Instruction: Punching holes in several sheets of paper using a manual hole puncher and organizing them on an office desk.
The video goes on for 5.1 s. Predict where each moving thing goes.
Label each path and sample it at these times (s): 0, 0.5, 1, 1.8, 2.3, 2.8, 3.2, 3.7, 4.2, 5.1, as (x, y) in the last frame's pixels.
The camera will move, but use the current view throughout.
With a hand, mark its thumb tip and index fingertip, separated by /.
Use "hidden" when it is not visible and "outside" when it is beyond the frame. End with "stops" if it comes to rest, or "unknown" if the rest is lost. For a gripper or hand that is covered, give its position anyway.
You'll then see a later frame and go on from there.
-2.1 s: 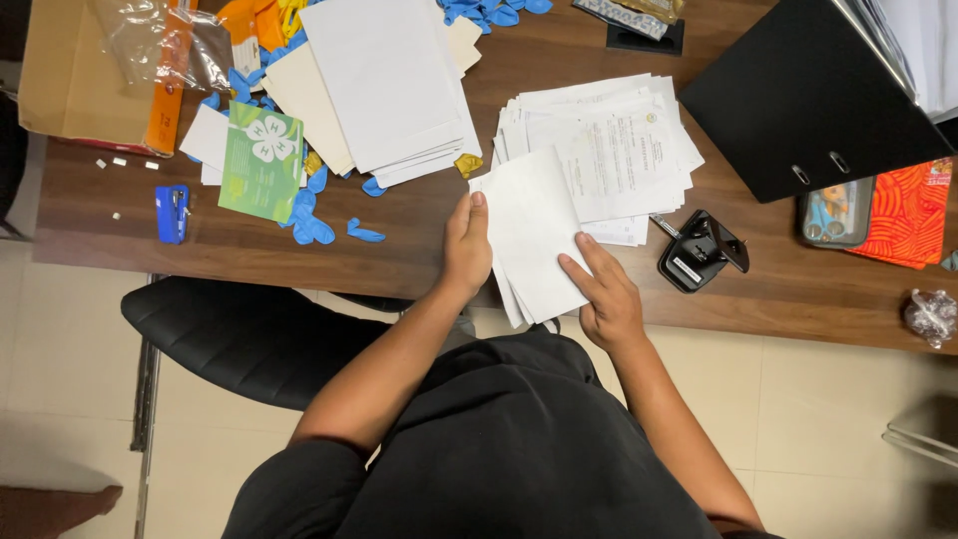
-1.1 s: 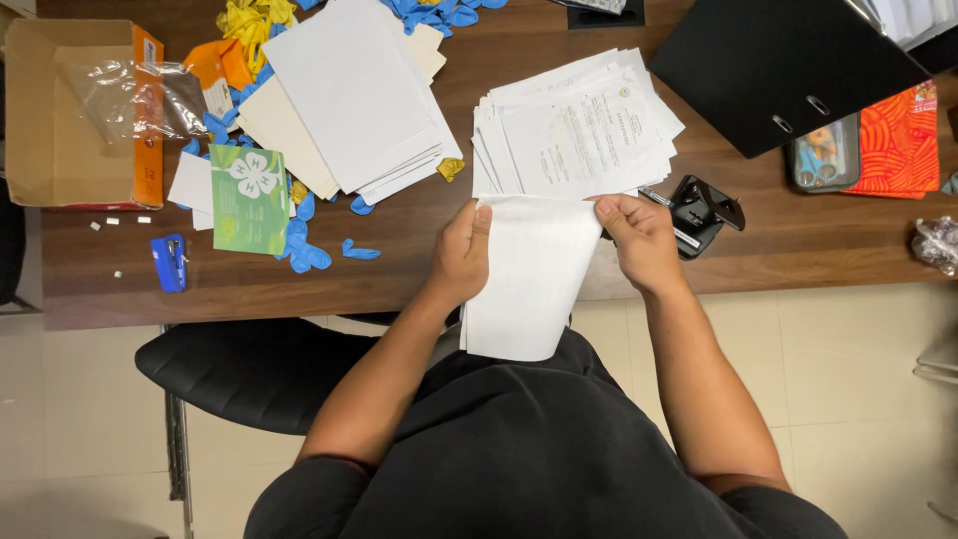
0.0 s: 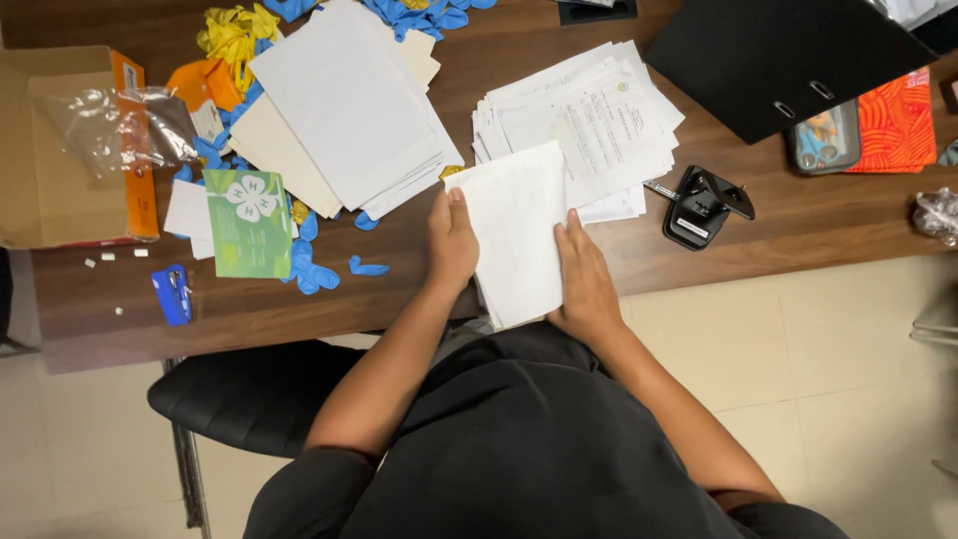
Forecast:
thin set of white paper sheets: (516, 232) (638, 255) (741, 260) (799, 222) (822, 199) (757, 220) (753, 220) (794, 202) (811, 198) (796, 203)
black hole puncher: (704, 207) (704, 207) (704, 207) (704, 207) (704, 207) (704, 207) (704, 207) (704, 207) (704, 207) (725, 222)
left hand: (456, 189)/(475, 194) (527, 207)/(531, 207) (614, 207)/(604, 204) (633, 200)/(618, 213) (641, 196)/(632, 202) (641, 213)/(630, 200) (650, 206)/(640, 203) (646, 204)/(637, 204) stops
right hand: (548, 295)/(560, 225) (664, 305)/(663, 293) (726, 294)/(715, 313) (745, 290)/(731, 297) (750, 265)/(757, 276) (723, 261)/(724, 269) (727, 260)/(725, 264) (733, 251)/(733, 258) (734, 247)/(733, 255) (703, 244)/(725, 262)

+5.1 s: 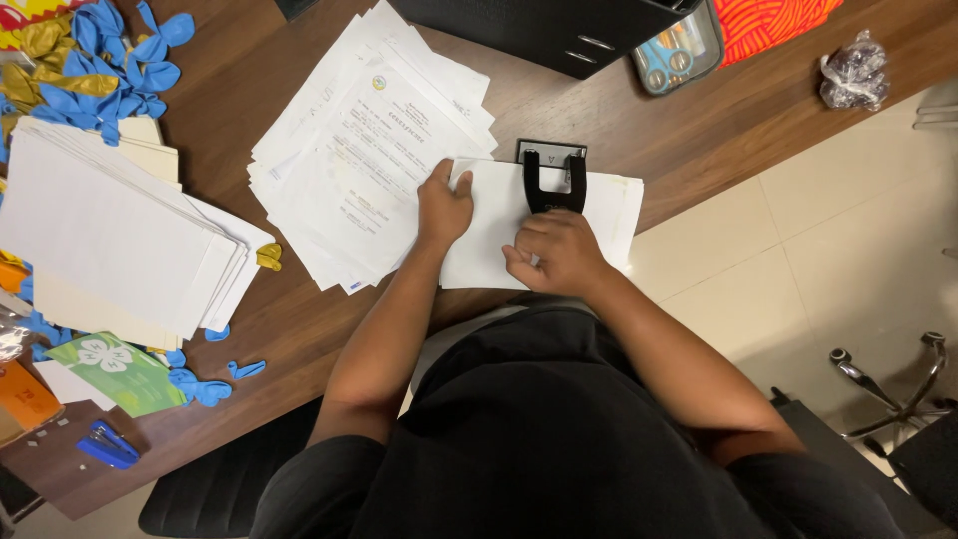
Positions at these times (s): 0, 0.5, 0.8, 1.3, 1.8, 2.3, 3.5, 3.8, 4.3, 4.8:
thin set of white paper sheets: (539, 228) (539, 225) (541, 226) (520, 231) (431, 197) (469, 124) (421, 65) stops
black hole puncher: (552, 177) (551, 179) (552, 182) (551, 154) stops
black chair with chrome armrests: (225, 482) (225, 482) (225, 482) (225, 482) (225, 482) (225, 482) (225, 482) outside (261, 468) (372, 384)
left hand: (467, 174)/(464, 170) (464, 174)/(462, 172) (467, 174)/(461, 168) (442, 191)/(441, 189) (306, 228)/(304, 225) (324, 233)/(316, 230) (244, 494)/(246, 490) outside (276, 496)/(291, 485) (392, 461)/(399, 458)
right hand: (509, 247)/(537, 261) (506, 243)/(540, 256) (505, 246)/(531, 255) (595, 260)/(611, 259) (492, 219)/(499, 220) (481, 169)/(512, 130) (340, 408)/(334, 401) (307, 448)/(345, 469) (353, 424)/(367, 425) (488, 303)/(506, 309)

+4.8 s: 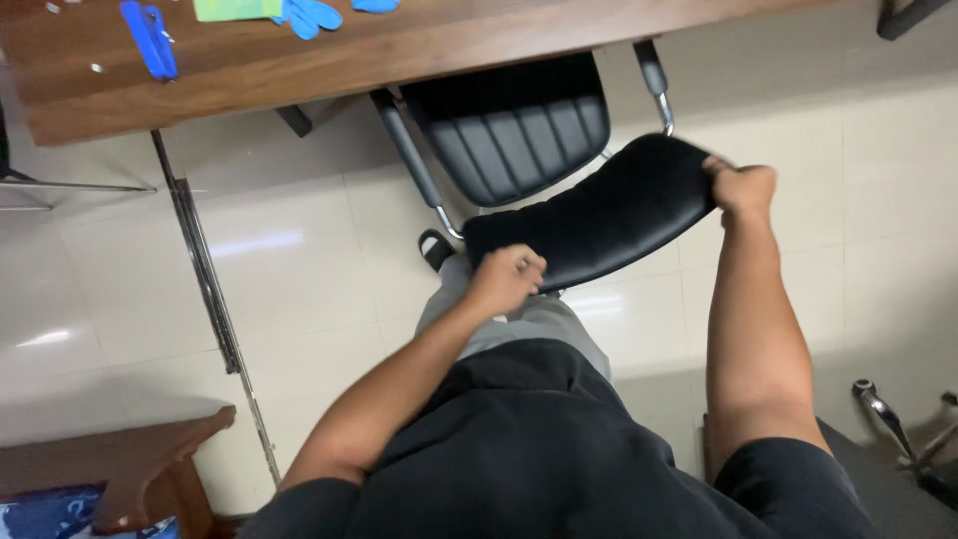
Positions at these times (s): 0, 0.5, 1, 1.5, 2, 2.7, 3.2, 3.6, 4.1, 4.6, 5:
black chair with chrome armrests: (554, 180) (664, 183) (751, 241) (832, 249) (875, 240) (934, 234) outside (955, 295) outside (937, 306) outside
left hand: (540, 264)/(541, 269) (534, 218)/(526, 213) (582, 257)/(576, 236) (729, 288)/(718, 271) (807, 156)/(823, 118) (905, 118)/(893, 104) outside outside outside outside outside
right hand: (707, 160)/(715, 178) (681, 280)/(682, 282) (771, 342)/(777, 354) (696, 320)/(690, 319) (736, 303)/(722, 305) (794, 308)/(785, 306) (830, 335)/(805, 331) (827, 339)/(799, 341) (846, 352)/(819, 352) (801, 347)/(782, 351) (870, 342)/(853, 368)

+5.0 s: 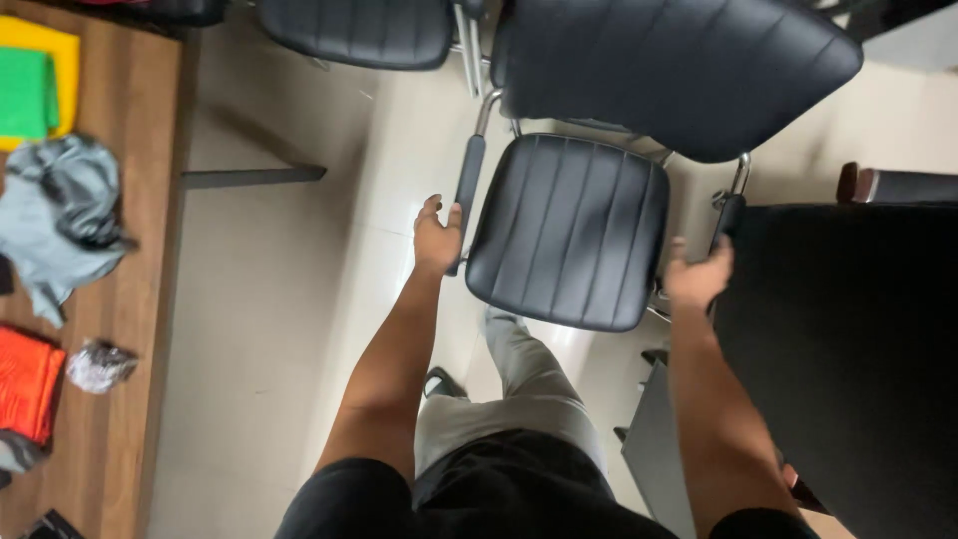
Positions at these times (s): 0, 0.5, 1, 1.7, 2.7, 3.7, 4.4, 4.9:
thin set of white paper sheets: (299, 473) (299, 473) (299, 473) (299, 473) outside outside stops
left hand: (456, 206)/(437, 197) (304, 491)/(278, 480) outside outside outside outside outside outside
right hand: (677, 239)/(725, 235) (406, 384)/(404, 345) outside outside outside outside outside outside

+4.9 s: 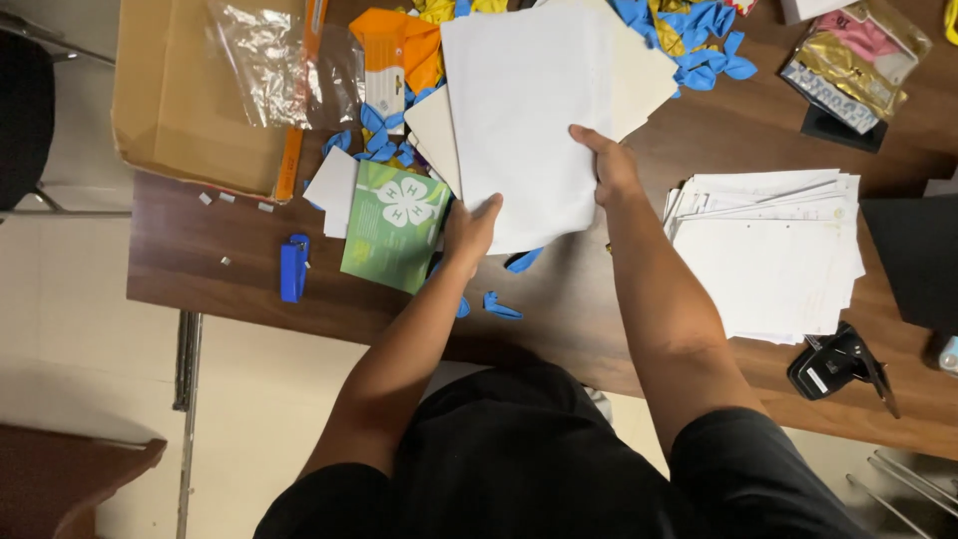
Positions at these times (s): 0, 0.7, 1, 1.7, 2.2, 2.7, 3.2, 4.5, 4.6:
stack of white envelopes and cream folders: (531, 123) (623, 140) (666, 166) (711, 240) (583, 267) (579, 256) (576, 247) (618, 232) (621, 228)
blue balloon: (500, 307) (442, 241) (419, 214) (412, 203) hidden hidden hidden hidden hidden
crumpled yellow balloon: hidden hidden hidden (446, 180) (474, 234) stops
left hand: (501, 196)/(475, 205) (503, 296)/(510, 272) (465, 244)/(465, 235) (473, 215)/(478, 185) (492, 228)/(515, 227) (538, 266)/(528, 242) (538, 260)/(520, 246) (546, 242)/(530, 229) (520, 255)/(501, 239)
right hand: (573, 132)/(575, 134) (657, 136)/(679, 116) (717, 159)/(742, 139) (778, 275)/(790, 255) (674, 302)/(673, 272) (632, 263)/(642, 248) (616, 275)/(650, 276) (637, 280)/(684, 269) (634, 293)/(682, 270)

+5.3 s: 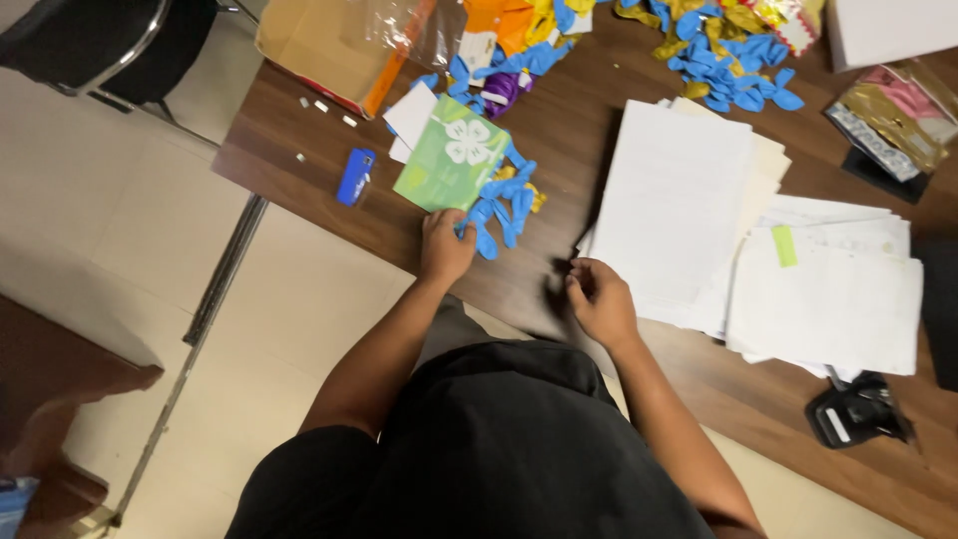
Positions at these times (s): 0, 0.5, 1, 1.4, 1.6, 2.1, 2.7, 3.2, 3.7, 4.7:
green card with white clover logo: (451, 157) (494, 174) (510, 204) (557, 212) (550, 217) (551, 217) (549, 211) (538, 209) (552, 224) (741, 386)
small white card: (410, 117) (410, 117) (410, 117) (455, 130) (468, 139) (470, 179) (469, 180) (446, 169) (474, 93) (684, 410)
left hand: (473, 225)/(465, 218) (470, 200)/(437, 158) (463, 185)/(468, 179) (455, 147)/(445, 122) (456, 144)/(417, 94) (463, 195)/(433, 173) (466, 194)/(417, 145) (430, 142)/(429, 145) (455, 81)/(453, 77) (765, 371)/(774, 361)
right hand: (571, 279)/(575, 264) (517, 200)/(535, 187) (522, 206)/(529, 200) (558, 229)/(558, 226) (552, 231)/(551, 228) (557, 230)/(557, 226) (553, 224)/(553, 221) (543, 222)/(547, 213) (564, 259)/(567, 246) (760, 407)/(784, 409)

